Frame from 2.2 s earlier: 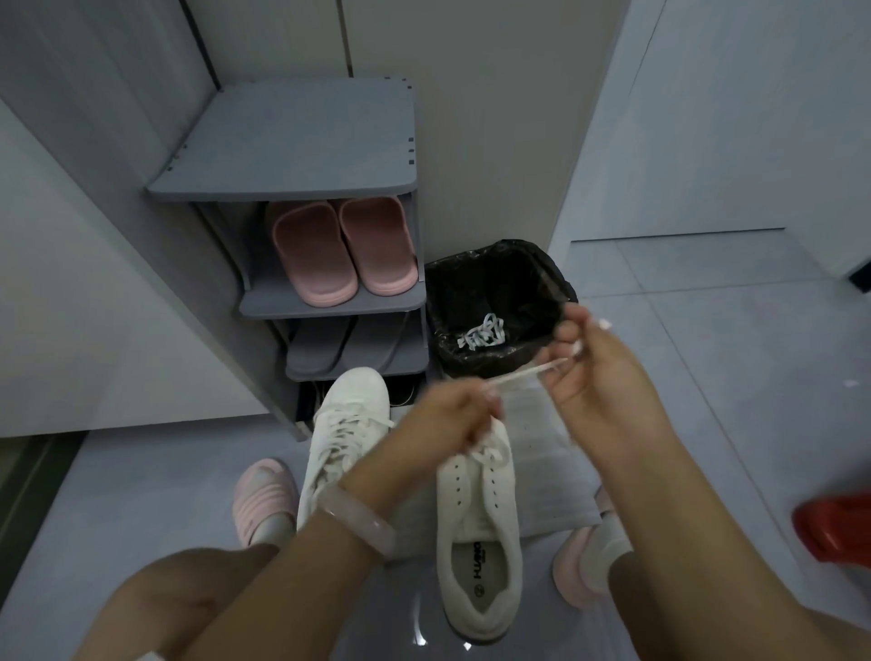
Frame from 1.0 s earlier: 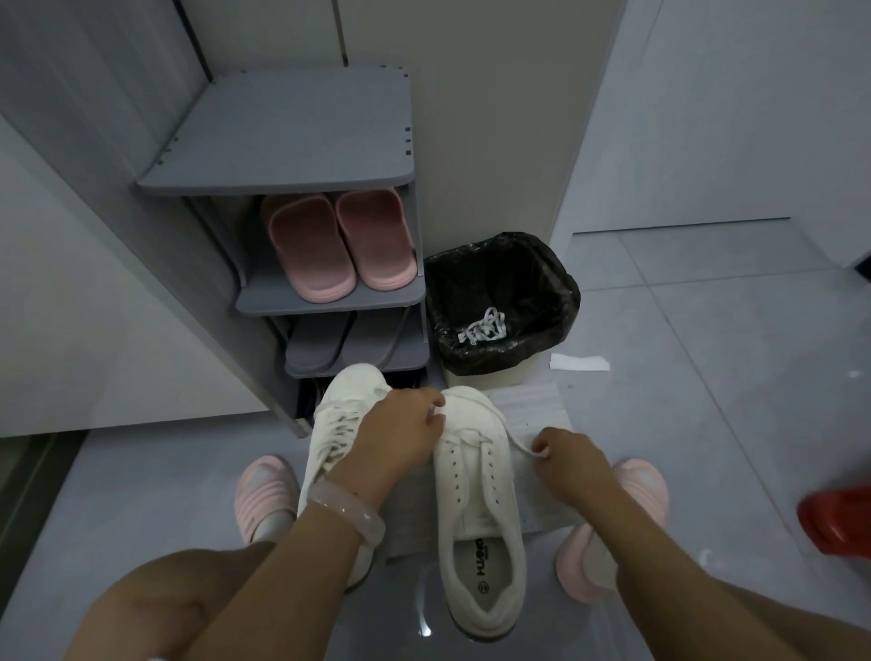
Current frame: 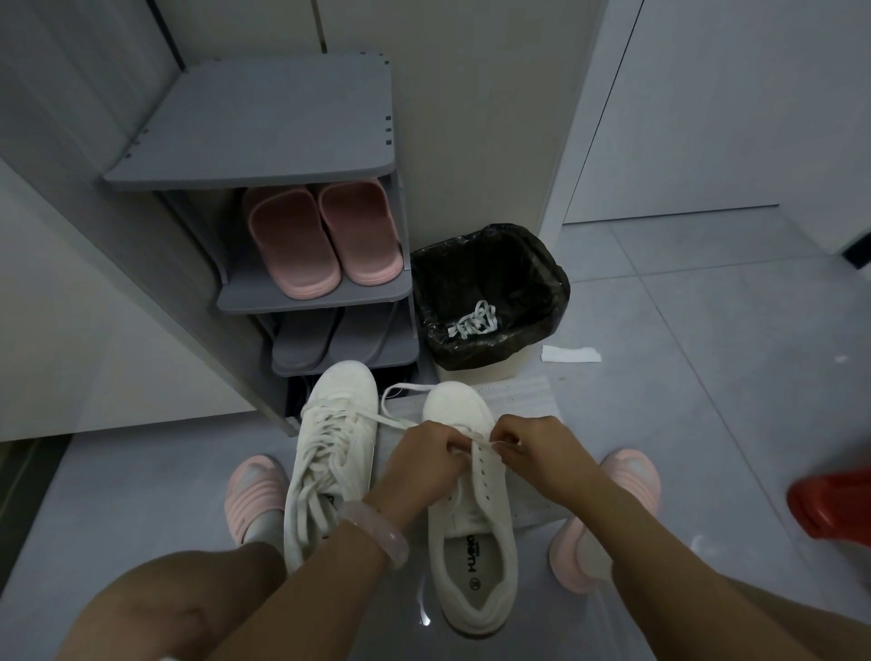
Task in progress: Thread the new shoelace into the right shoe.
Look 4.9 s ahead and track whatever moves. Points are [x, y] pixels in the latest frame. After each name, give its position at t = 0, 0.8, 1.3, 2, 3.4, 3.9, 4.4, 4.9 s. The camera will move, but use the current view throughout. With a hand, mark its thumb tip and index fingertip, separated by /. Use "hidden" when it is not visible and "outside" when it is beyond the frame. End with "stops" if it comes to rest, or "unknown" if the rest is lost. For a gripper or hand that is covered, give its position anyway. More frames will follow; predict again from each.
white shoelace: [476, 436] [478, 440] [475, 437] [472, 435] [472, 373] [491, 430] [416, 386] [461, 427]
left hand: [466, 449]/[483, 442] [472, 451]/[481, 441] [469, 448]/[485, 440] [476, 451]/[485, 456] [457, 436]/[460, 458] [447, 439]/[457, 453] [338, 307]/[328, 318] [456, 439]/[445, 431]
right hand: [494, 437]/[491, 434] [489, 430]/[485, 422] [499, 427]/[500, 429] [486, 437]/[491, 438] [518, 370]/[508, 359] [551, 442]/[545, 419] [462, 455]/[461, 410] [453, 465]/[500, 390]

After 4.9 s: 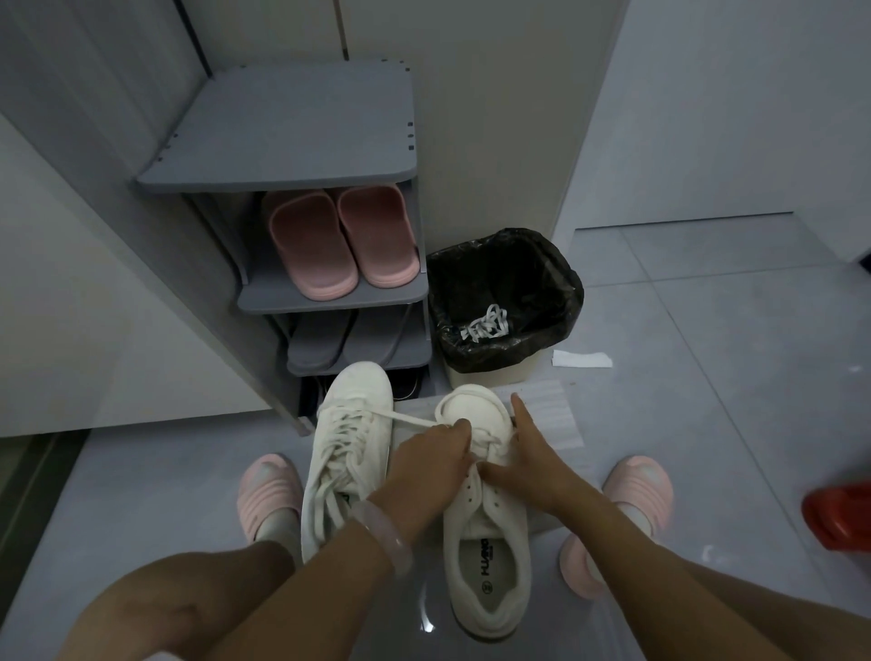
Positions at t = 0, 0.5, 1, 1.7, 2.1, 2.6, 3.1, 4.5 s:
white shoelace: [476, 429] [431, 431] [467, 432] [481, 439] [459, 439] [469, 436] [476, 439] [538, 361]
left hand: [471, 441]/[460, 433] [344, 386]/[335, 386] [451, 436]/[439, 410] [467, 436]/[466, 439] [430, 440]/[426, 442] [472, 454]/[455, 457] [484, 426]/[480, 439] [431, 405]/[421, 441]
right hand: [467, 466]/[514, 393] [476, 465]/[519, 397] [487, 425]/[481, 437] [479, 467]/[494, 396] [495, 440]/[501, 427] [482, 462]/[480, 412] [467, 472]/[456, 437] [655, 319]/[645, 305]

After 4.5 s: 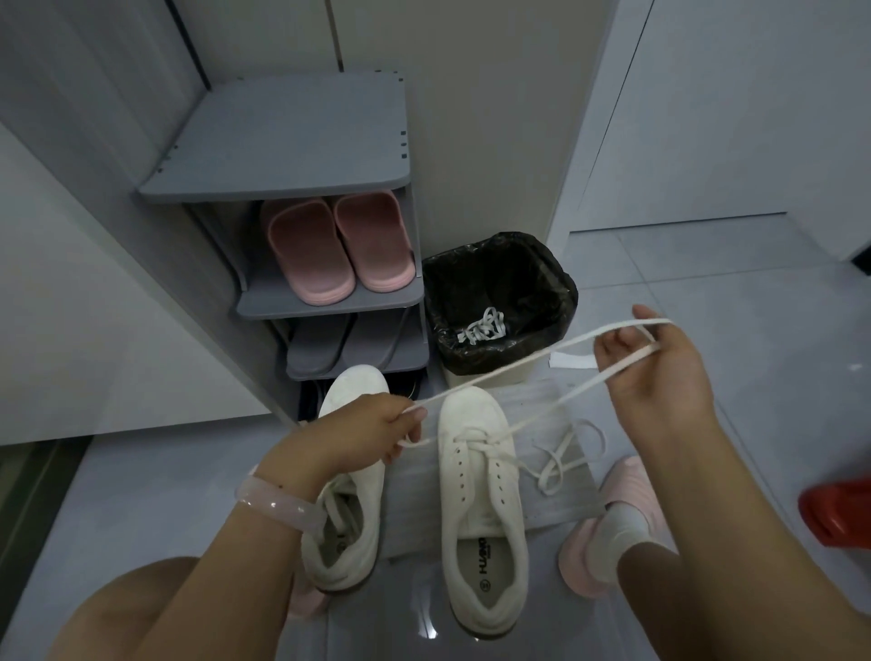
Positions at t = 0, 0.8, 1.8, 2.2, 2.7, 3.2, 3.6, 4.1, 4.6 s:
white shoelace: [531, 361] [480, 395] [466, 418] [505, 387] [510, 383] [514, 382] [536, 432] [471, 443] [534, 438]
left hand: [427, 405]/[417, 441] [455, 400]/[457, 410] [470, 405]/[475, 429] [439, 440]/[439, 443] [449, 435]/[449, 443] [471, 452]/[455, 445] [459, 463]/[433, 430] [464, 458]/[450, 454] [455, 452]/[448, 447]
right hand: [643, 319]/[633, 305] [447, 429]/[449, 443] [465, 400]/[463, 408] [482, 443]/[467, 446] [479, 442]/[455, 434] [467, 447]/[464, 458] [653, 347]/[647, 349] [477, 447]/[481, 435] [640, 373]/[641, 382]

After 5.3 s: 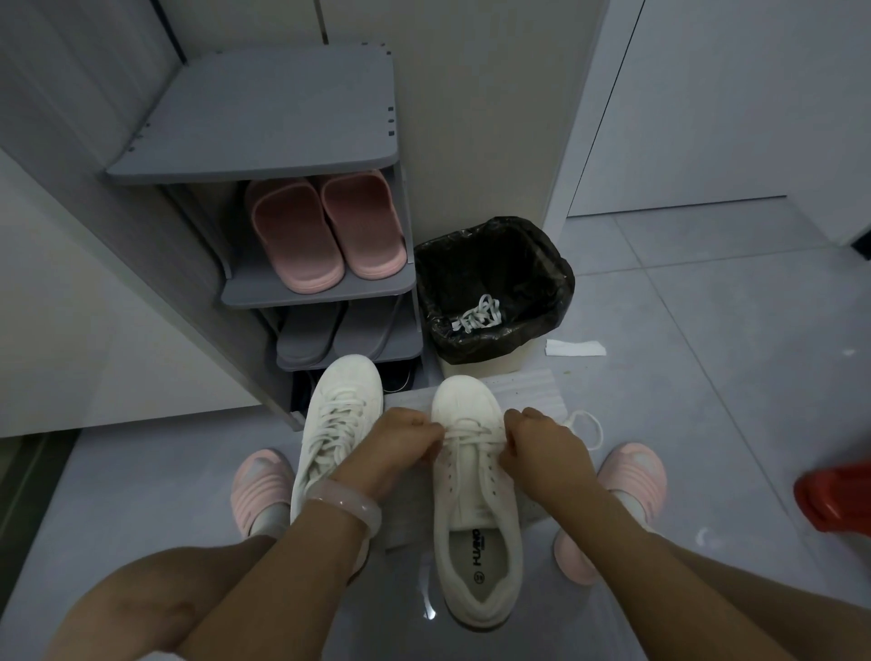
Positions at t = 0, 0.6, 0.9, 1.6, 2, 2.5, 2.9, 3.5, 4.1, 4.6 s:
white shoelace: [472, 433] [515, 434] [485, 410] [531, 394] [472, 428] [501, 391] [484, 387] [461, 388] [497, 423] [493, 423]
left hand: [441, 433]/[439, 443] [458, 454]/[436, 438] [496, 430]/[488, 430] [489, 396]/[506, 398] [343, 340]/[347, 350] [502, 453]/[501, 410] [503, 437]/[506, 446] [422, 337]/[445, 355] [473, 451]/[484, 453] [478, 450]/[487, 450]
right hand: [508, 436]/[515, 446] [553, 398]/[561, 401] [497, 376]/[499, 380] [569, 370]/[551, 351] [605, 349]/[595, 360] [524, 347]/[495, 345] [503, 336]/[480, 324] [465, 438]/[469, 462] [514, 439]/[504, 438] [509, 444]/[505, 447]

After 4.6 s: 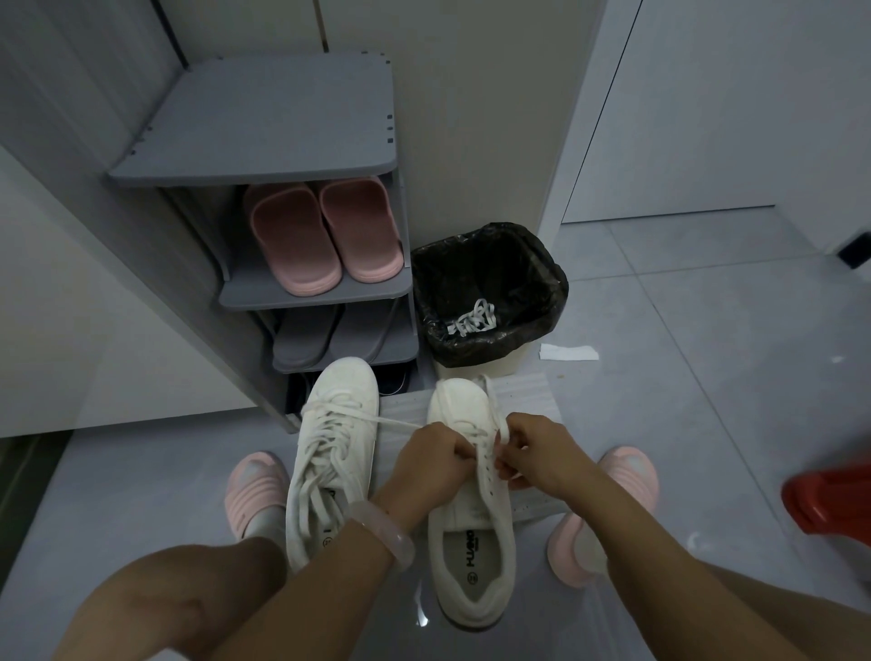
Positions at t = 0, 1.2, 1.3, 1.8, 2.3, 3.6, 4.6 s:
white shoelace: [487, 425] [472, 423] [473, 418] [468, 432] [504, 427] [490, 410] [491, 393]
left hand: [473, 452]/[481, 452] [462, 435]/[474, 448] [450, 387]/[462, 393] [459, 437]/[442, 441] [465, 448]/[450, 450] [481, 394]/[477, 399] [461, 381]/[459, 376]
right hand: [503, 446]/[500, 449] [472, 470]/[485, 398] [475, 471]/[488, 401] [495, 430]/[502, 439] [565, 356]/[555, 339] [518, 405]/[518, 394] [524, 380]/[518, 379]

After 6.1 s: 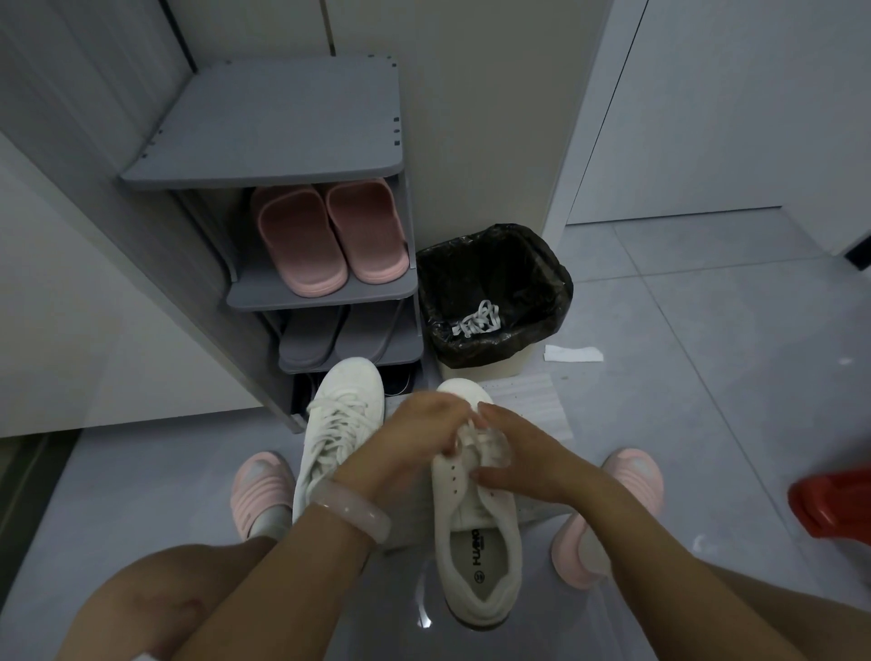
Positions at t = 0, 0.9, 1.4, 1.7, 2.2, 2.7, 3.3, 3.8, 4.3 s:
white shoelace: [471, 436] [468, 437] [451, 437] [454, 436] [497, 435] [471, 439] [479, 378] [538, 426] [503, 393]
left hand: [464, 407]/[477, 429] [471, 433]/[453, 456] [464, 415]/[436, 440] [468, 399]/[447, 427] [421, 425]/[423, 397] [430, 380]/[443, 379] [409, 402]/[413, 410] [440, 419]/[425, 442] [505, 424]/[513, 402]
right hand: [465, 472]/[478, 397] [469, 475]/[498, 383] [467, 473]/[497, 384] [465, 474]/[481, 391] [612, 295]/[592, 294] [511, 410]/[508, 369] [547, 351]/[532, 334] [625, 296]/[598, 285] [522, 358]/[517, 296]

